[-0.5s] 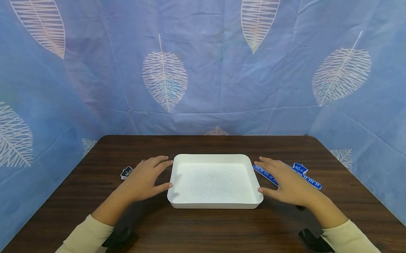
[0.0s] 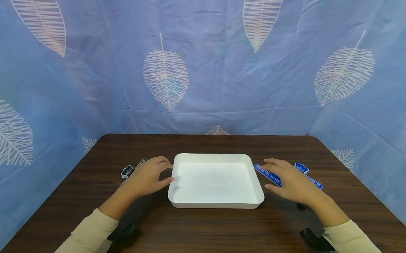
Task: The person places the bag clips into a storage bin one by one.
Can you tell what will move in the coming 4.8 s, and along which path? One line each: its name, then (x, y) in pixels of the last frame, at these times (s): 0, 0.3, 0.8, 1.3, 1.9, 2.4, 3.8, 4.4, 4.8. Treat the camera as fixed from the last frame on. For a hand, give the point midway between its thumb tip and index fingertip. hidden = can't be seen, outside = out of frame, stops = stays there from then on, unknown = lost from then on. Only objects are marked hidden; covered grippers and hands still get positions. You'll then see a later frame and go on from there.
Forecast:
blue piano-key bag clip: (277, 180) (277, 180) (277, 180) (277, 180) (277, 180) (277, 180) (280, 181) (282, 175) (277, 169)
right hand: (268, 176) (269, 177) (273, 179) (278, 185) (280, 182) (281, 181) (285, 176) (286, 169) (283, 164)

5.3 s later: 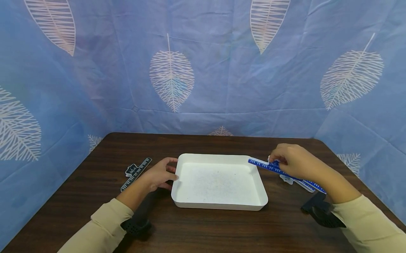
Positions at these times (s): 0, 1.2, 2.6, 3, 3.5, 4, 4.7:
blue piano-key bag clip: (274, 168) (252, 167) (232, 177) (226, 178) (219, 179) (218, 183) (218, 183)
right hand: (279, 163) (255, 160) (234, 170) (228, 170) (222, 171) (219, 173) (224, 175)

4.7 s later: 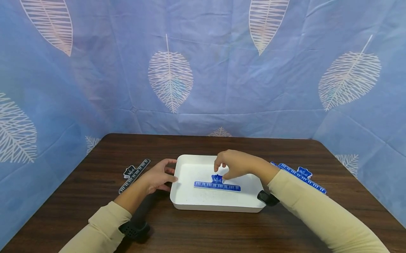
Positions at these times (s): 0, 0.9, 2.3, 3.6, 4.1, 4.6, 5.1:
right hand: (223, 176) (235, 179) (265, 182) (304, 197) (311, 204) (316, 208) (313, 206)

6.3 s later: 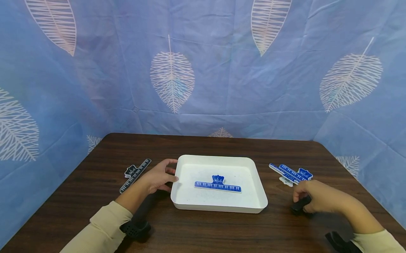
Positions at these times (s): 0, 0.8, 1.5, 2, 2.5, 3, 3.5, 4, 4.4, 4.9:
small black bag clip: (303, 204) (289, 193) (276, 185) (266, 180) (255, 176) (243, 174) (238, 175) stops
right hand: (305, 208) (294, 196) (281, 189) (273, 183) (261, 178) (249, 176) (242, 177) (240, 176) stops

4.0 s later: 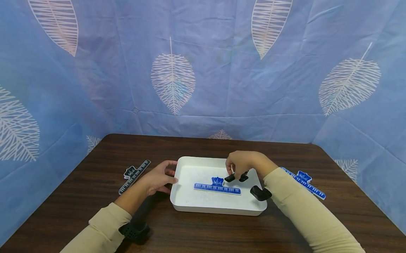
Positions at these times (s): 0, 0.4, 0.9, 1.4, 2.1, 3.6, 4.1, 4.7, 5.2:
right hand: (239, 178) (239, 178) (237, 179) (237, 180) (234, 175) (252, 174) (264, 173) (279, 174) (284, 177)

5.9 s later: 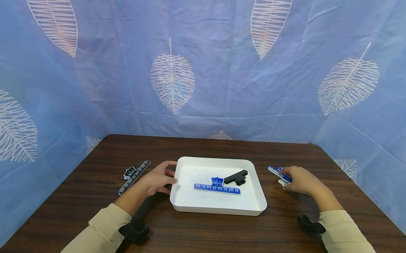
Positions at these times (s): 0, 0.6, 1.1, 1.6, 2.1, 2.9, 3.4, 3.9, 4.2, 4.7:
blue and white piano-key bag clip: (289, 181) (288, 183) (288, 185) (286, 185) (282, 184) (275, 177) (267, 174) (259, 172) (254, 171) (248, 170)
right hand: (286, 181) (284, 182) (282, 184) (280, 185) (276, 183) (269, 178) (262, 175) (255, 174) (249, 173) (244, 173)

